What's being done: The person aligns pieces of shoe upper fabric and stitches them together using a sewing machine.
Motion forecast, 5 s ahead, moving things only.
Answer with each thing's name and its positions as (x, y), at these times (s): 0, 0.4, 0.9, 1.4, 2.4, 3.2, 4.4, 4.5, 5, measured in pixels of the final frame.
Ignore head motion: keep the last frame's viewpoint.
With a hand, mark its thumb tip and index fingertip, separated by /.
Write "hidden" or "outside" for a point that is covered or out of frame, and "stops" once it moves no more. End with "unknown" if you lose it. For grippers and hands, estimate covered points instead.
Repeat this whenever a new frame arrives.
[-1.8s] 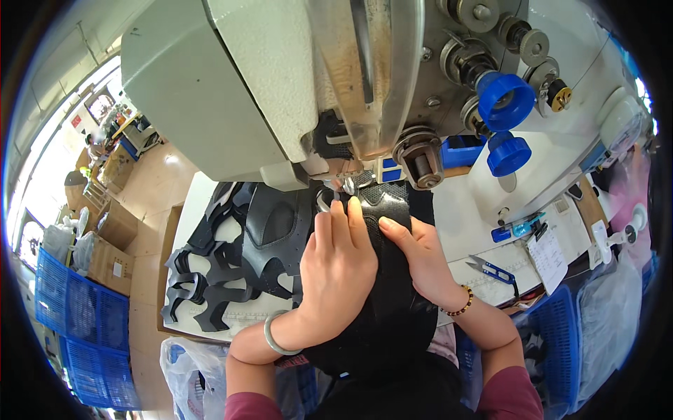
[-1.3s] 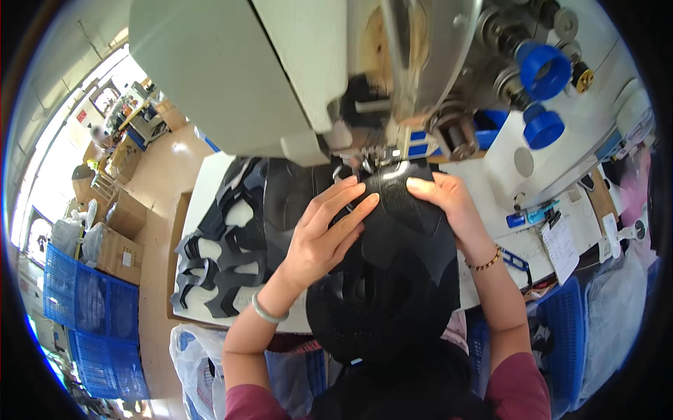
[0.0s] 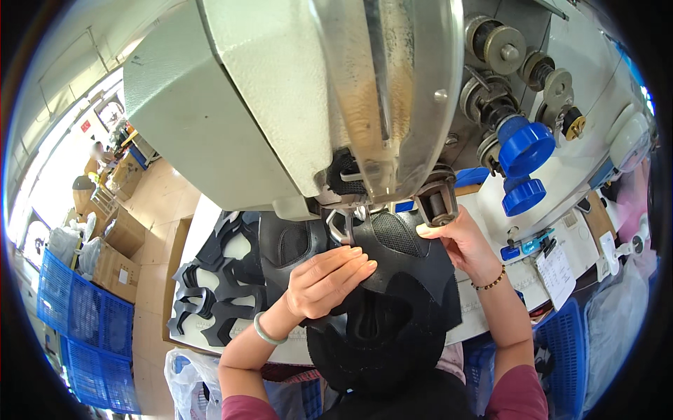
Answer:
black mesh shoe upper: (373, 257) (383, 259) (386, 252) (384, 250) (369, 235) (387, 225) (396, 222) stops
left hand: (358, 268)/(369, 262) (345, 255)/(361, 246) (361, 257)/(361, 244) (344, 257)/(345, 244) (366, 264)/(374, 242) (372, 244)/(367, 238) (356, 245)/(369, 230) (359, 244)/(368, 229) (353, 233)/(347, 223)
right hand: (423, 230)/(420, 215) (428, 219)/(417, 210) (422, 227)/(416, 233) (408, 241)/(414, 253) (392, 235)/(395, 222) (420, 216)/(423, 198) (434, 240)/(428, 232) (427, 251)/(421, 237) (412, 255)/(405, 235)

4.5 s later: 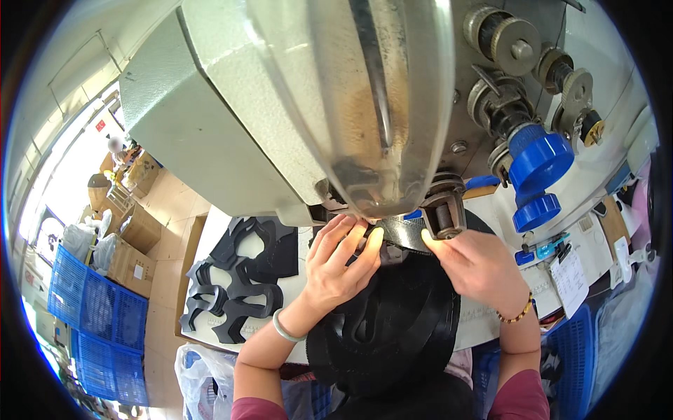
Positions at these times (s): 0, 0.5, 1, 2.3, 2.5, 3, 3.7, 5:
black mesh shoe upper: (400, 231) (399, 233) (396, 237) (265, 234) (259, 245) stops
black mesh shoe upper: (384, 310) (384, 310) (384, 310) (371, 314) (371, 315) (369, 304) (410, 285) (412, 282)
left hand: (370, 247)/(379, 232) (364, 236)/(358, 225) (359, 230)/(358, 223) (267, 217)/(260, 229) (277, 226)/(269, 221) (296, 282)/(314, 279) (352, 268)/(384, 250) (354, 260)/(381, 240)
right hand: (438, 256)/(432, 242) (423, 260)/(416, 239) (428, 258)/(417, 238) (360, 306)/(387, 284) (359, 303)/(371, 282) (359, 273)/(362, 286) (431, 228)/(430, 235) (439, 255)/(417, 246)

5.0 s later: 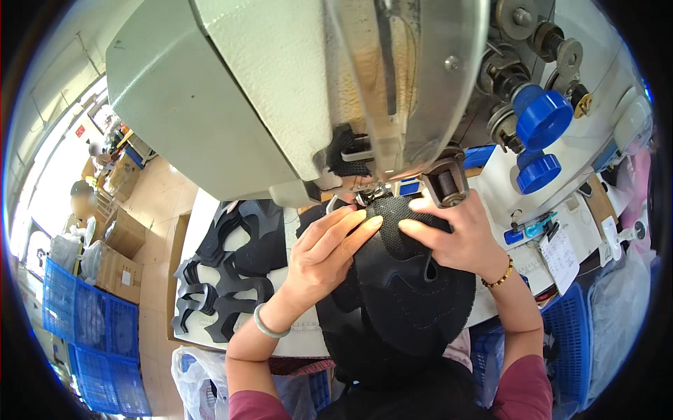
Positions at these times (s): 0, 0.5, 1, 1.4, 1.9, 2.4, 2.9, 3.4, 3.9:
black mesh shoe upper: (408, 262) (409, 268) (408, 261) (406, 250) (398, 248) (398, 236) (388, 219) (388, 215) (389, 211)
left hand: (347, 244)/(374, 221) (370, 273)/(389, 263) (363, 253)/(382, 242) (349, 245)/(374, 225) (362, 258)/(384, 231) (379, 252)/(374, 220) (360, 242)/(363, 222) (338, 227)/(346, 204) (343, 220)/(347, 199)
right hand: (432, 235)/(411, 225) (426, 233)/(405, 227) (427, 213)/(399, 207) (427, 215)/(401, 199) (423, 213)/(408, 201) (427, 216)/(407, 202) (429, 234)/(403, 215) (412, 256)/(407, 246) (414, 247)/(414, 242)

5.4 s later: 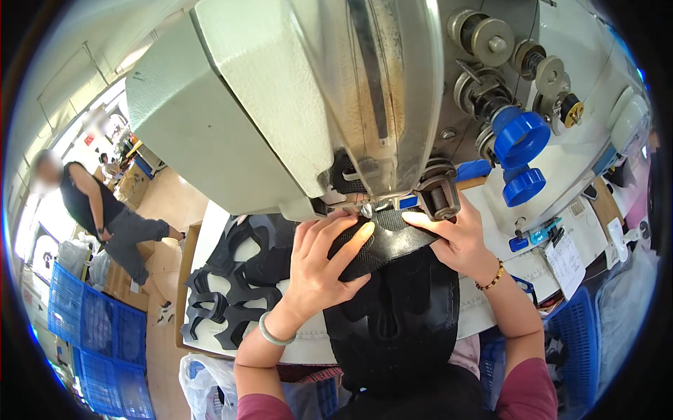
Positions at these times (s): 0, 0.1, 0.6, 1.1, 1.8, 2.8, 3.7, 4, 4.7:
black mesh shoe upper: (384, 233) (386, 229) (387, 233) (389, 229) (394, 234) (399, 246) (392, 257) (387, 256) (394, 242)
left hand: (358, 268)/(368, 230) (353, 262)/(367, 230) (367, 257)/(381, 237) (365, 253)/(378, 227) (374, 249)/(391, 229) (362, 252)/(382, 240) (349, 245)/(369, 230) (345, 243)/(364, 224) (347, 245)/(359, 218)
right hand: (433, 232)/(409, 217) (437, 231)/(408, 215) (435, 226)/(408, 217) (438, 225)/(411, 215) (419, 264)/(408, 236) (407, 250)/(395, 245) (397, 257)/(401, 270) (398, 269)/(407, 276) (450, 131)/(453, 127)

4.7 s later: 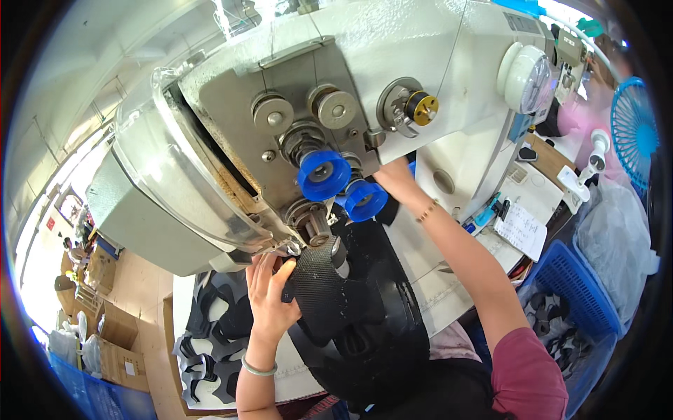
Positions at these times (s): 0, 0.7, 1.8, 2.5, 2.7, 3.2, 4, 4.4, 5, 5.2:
black mesh shoe upper: (331, 273) (342, 336) (331, 320) (353, 295) (351, 284) (347, 287) (357, 273) (341, 271) (333, 259) (335, 259)
black cut-out overlay piece: hidden (225, 357) (338, 331) (330, 312) (333, 299) (330, 301) (336, 295) (328, 291) (326, 277) (330, 275)
left hand: (292, 287)/(291, 261) (216, 337)/(211, 347) (324, 328)/(328, 330) (283, 297)/(274, 279) (300, 287)/(287, 277) (290, 297)/(282, 290) (293, 295)/(275, 288) (300, 292)/(262, 274) (305, 275)/(296, 269) (305, 275)/(298, 271)
right hand: (357, 158)/(361, 152) (412, 391)/(431, 404) (329, 308)/(323, 294) (366, 299)/(378, 284) (371, 299)/(371, 298) (359, 309)/(366, 303) (358, 312)/(372, 300) (358, 297)/(351, 292) (348, 275)/(352, 265) (347, 274)/(354, 264)

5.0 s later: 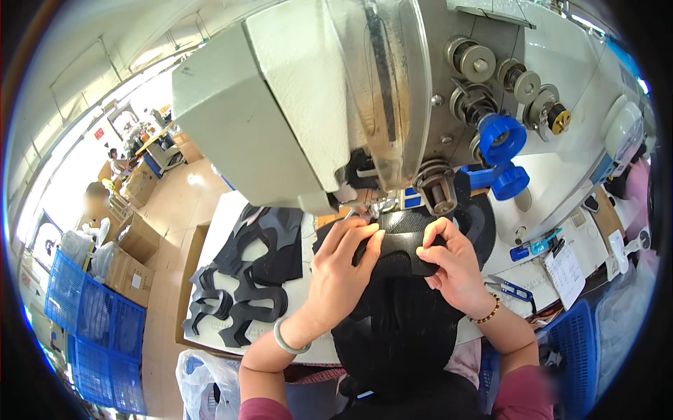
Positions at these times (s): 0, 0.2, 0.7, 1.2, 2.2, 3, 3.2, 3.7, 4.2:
black mesh shoe upper: (410, 231) (410, 231) (405, 233) (403, 233) (419, 270) (412, 282) (414, 280) (412, 275) (403, 268)
black cut-out overlay piece: (400, 247) (402, 246) (401, 243) (402, 244) (410, 257) (398, 259) (402, 258) (401, 262) (395, 261)
left hand: (379, 238)/(373, 229) (377, 238)/(373, 232) (379, 239)/(374, 230) (378, 239)/(374, 228) (365, 260)/(390, 236) (311, 295)/(314, 291) (346, 289)/(350, 272) (440, 290)/(430, 295) (432, 297)/(420, 295)
right hand: (422, 252)/(427, 243) (419, 251)/(428, 242) (419, 244)/(433, 239) (418, 236)/(434, 234) (378, 369)/(369, 350) (460, 267)/(462, 259) (457, 269)/(461, 260) (450, 273)/(460, 263) (446, 268)/(436, 256)

